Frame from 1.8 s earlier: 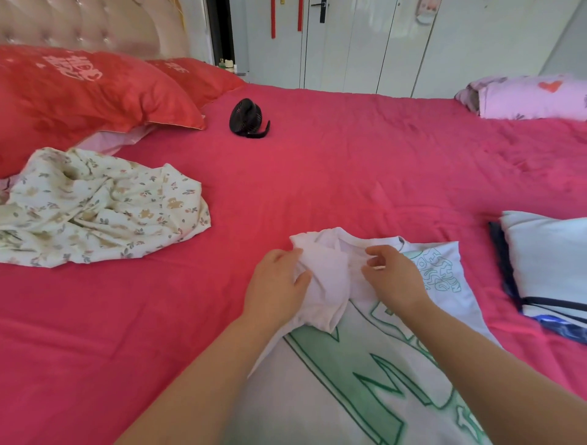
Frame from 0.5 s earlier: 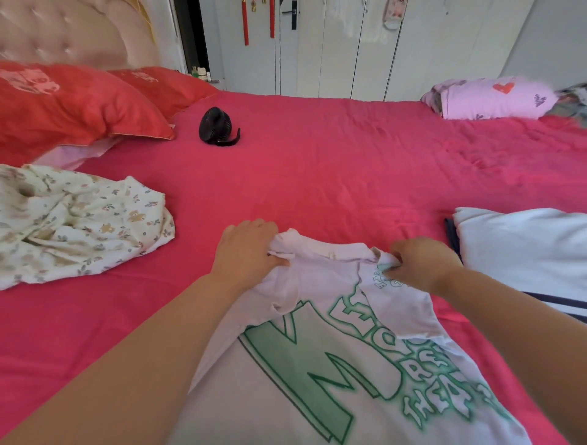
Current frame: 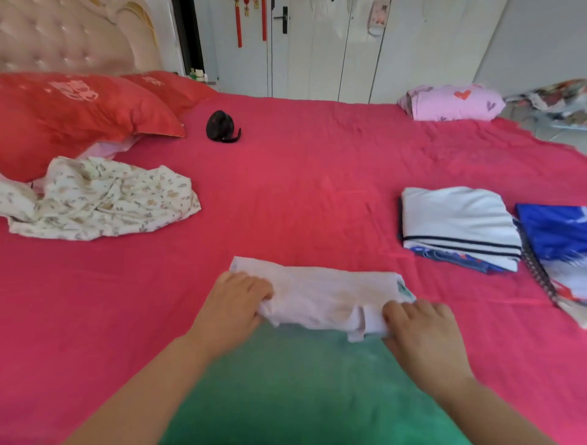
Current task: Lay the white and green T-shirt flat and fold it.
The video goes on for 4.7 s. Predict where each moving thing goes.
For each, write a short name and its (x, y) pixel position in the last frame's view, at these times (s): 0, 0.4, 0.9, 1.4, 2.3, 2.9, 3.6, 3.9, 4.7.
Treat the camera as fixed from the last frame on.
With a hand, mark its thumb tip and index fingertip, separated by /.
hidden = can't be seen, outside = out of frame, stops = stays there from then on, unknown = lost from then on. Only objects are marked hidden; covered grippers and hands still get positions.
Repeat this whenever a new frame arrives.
white and green T-shirt: (316, 344) (318, 366) (325, 386) (323, 384) (325, 367) (316, 367) (319, 376) (313, 381) (305, 361)
left hand: (259, 311)/(266, 298) (239, 372)/(249, 365) (216, 401)/(244, 377) (216, 393)/(223, 358) (246, 280)/(243, 269) (288, 336)/(281, 302) (310, 402)/(289, 344) (377, 356)/(367, 312) (414, 324)/(429, 307)
right hand: (391, 333)/(395, 321) (410, 386)/(382, 353) (453, 440)/(421, 413) (448, 428)/(429, 397) (404, 294)/(399, 284) (344, 339)/(341, 315) (385, 394)/(383, 389) (419, 418)/(430, 382) (429, 425)/(437, 401)

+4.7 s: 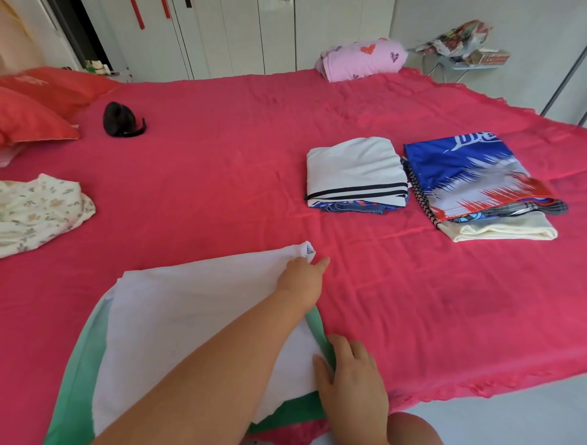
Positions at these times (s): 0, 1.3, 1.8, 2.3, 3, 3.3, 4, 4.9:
white and green T-shirt: (197, 335) (142, 360) (163, 345) (161, 346) (143, 355) (164, 344) (339, 200) (350, 181)
left hand: (308, 274)/(324, 255) (128, 336)/(133, 303) (146, 290)/(144, 268) (139, 295)/(132, 271) (101, 333)/(98, 292) (120, 313)/(116, 284) (306, 171)/(295, 148) (341, 152)/(337, 137)
right hand: (314, 358)/(323, 336) (136, 375)/(166, 325) (165, 290)/(171, 267) (172, 298)/(180, 274) (181, 331)/(178, 290) (210, 316)/(202, 274) (392, 182)/(379, 147) (358, 151)/(356, 137)

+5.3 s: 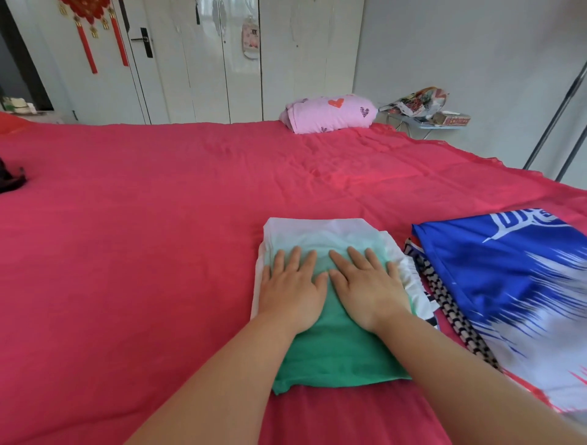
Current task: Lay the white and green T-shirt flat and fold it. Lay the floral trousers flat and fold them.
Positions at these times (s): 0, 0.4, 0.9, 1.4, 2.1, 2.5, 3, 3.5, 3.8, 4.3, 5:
white and green T-shirt: (332, 301) (325, 298) (338, 290) stops
left hand: (322, 268)/(312, 243) (311, 273)/(296, 246) outside outside outside unknown
right hand: (333, 268)/(331, 245) (336, 270)/(337, 251) outside/(19, 418) outside outside outside unknown

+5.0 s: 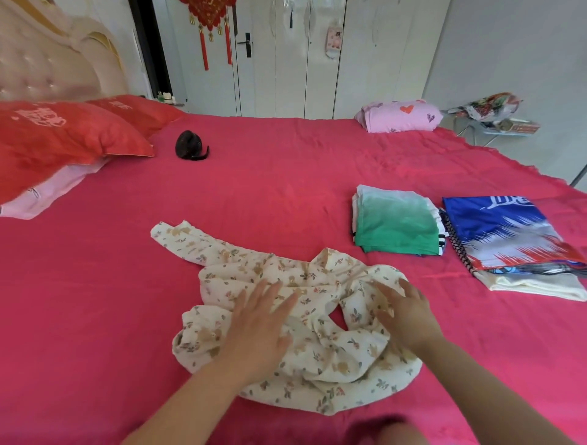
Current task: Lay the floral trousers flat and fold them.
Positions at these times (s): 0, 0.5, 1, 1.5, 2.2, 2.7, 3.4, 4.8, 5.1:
cream floral trousers: (303, 326) (323, 309) (324, 322) (338, 306) (291, 327) (239, 289) (204, 307) (202, 304) (208, 295)
left hand: (288, 326)/(295, 278) (313, 334)/(317, 295) (353, 317)/(358, 285) (372, 278)/(376, 270) (223, 289)/(222, 269) (183, 247)/(179, 237) (163, 307)/(150, 294) (182, 266)/(177, 267) (155, 231)/(164, 229)
right hand: (377, 307)/(377, 278) (489, 279)/(482, 264) (422, 295)/(411, 276) (504, 270)/(518, 275) (272, 292)/(279, 262) (284, 242)/(287, 257) (230, 292)/(229, 284) (254, 251)/(260, 256) (279, 215)/(290, 222)

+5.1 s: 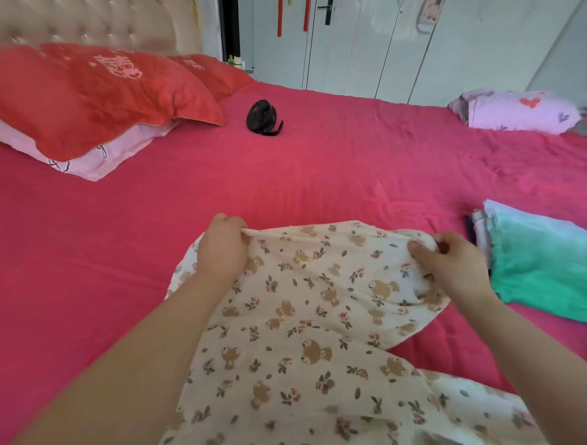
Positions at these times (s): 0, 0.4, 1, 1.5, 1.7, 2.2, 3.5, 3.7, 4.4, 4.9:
cream floral trousers: (307, 349) (315, 346) (299, 330) (323, 359) (324, 366) (340, 361) (366, 350) (377, 352) (395, 370) (386, 370)
left hand: (235, 230)/(244, 228) (225, 244)/(219, 215) (386, 314)/(390, 292) (324, 276)/(332, 246) (350, 304)/(360, 266) (342, 279)/(352, 277) (402, 293)/(426, 265) (420, 310)/(436, 310) (426, 361)/(430, 345) outside/(546, 444)
right hand: (410, 239)/(424, 252) (495, 243)/(496, 258) (445, 293)/(460, 278) (443, 281)/(445, 266) (411, 327)/(397, 291) (438, 326)/(418, 318) (585, 338)/(559, 319) outside/(577, 326) outside outside

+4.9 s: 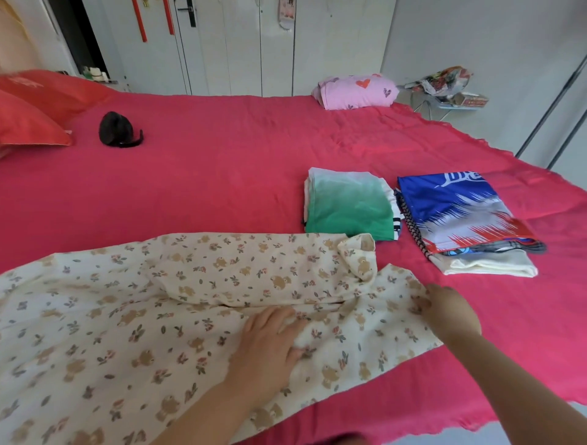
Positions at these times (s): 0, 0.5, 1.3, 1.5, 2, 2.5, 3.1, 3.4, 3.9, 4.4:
cream floral trousers: (202, 321) (216, 336) (258, 338) (264, 327) (256, 322) (250, 317) (274, 313) (272, 308) (279, 302) (266, 347)
left hand: (306, 349)/(310, 328) (338, 381)/(359, 367) (330, 311)/(331, 325) (330, 285)/(332, 292) (359, 322)/(357, 295) (304, 274)/(307, 265) (293, 236)/(299, 230) (269, 238)/(271, 224) (277, 173)/(278, 170) (309, 353)/(318, 346)
right hand: (423, 298)/(427, 295) (495, 348)/(485, 341) (471, 319)/(456, 317) (475, 290)/(466, 289) (422, 297)/(420, 286) (400, 255)/(397, 258) (398, 246)/(392, 242) (387, 246)/(383, 245) (441, 185)/(434, 180) (500, 353)/(480, 334)

